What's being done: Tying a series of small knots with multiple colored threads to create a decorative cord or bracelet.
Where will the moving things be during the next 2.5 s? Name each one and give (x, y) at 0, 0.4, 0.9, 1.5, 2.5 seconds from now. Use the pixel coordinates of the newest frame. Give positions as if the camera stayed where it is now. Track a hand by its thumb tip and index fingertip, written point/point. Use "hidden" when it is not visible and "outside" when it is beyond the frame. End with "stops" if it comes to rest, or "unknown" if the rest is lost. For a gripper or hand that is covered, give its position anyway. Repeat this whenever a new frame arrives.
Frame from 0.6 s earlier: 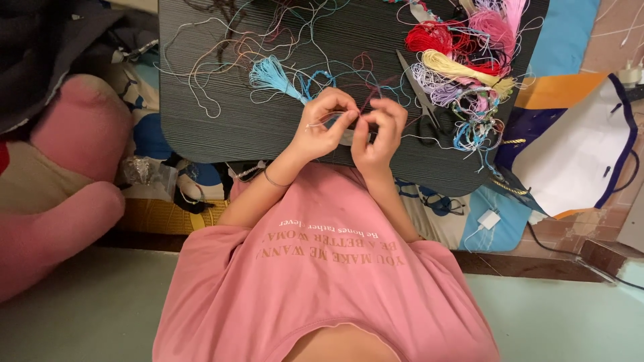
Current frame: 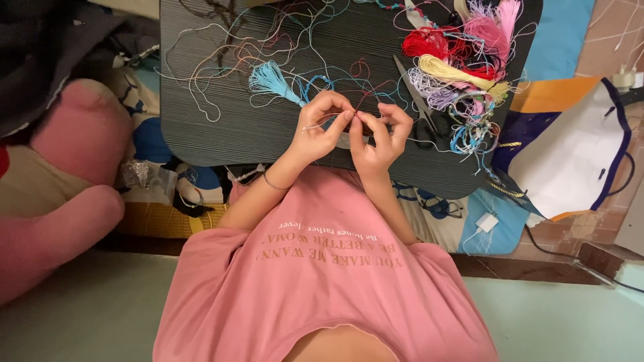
multicolored threads being knotted into a cord: (356, 113) (355, 112) (357, 112) (356, 110) (370, 118)
right hand: (358, 114)/(360, 116) (355, 116)/(362, 114) (359, 114)/(364, 114) (360, 111)/(356, 114) (433, 147)/(423, 144)

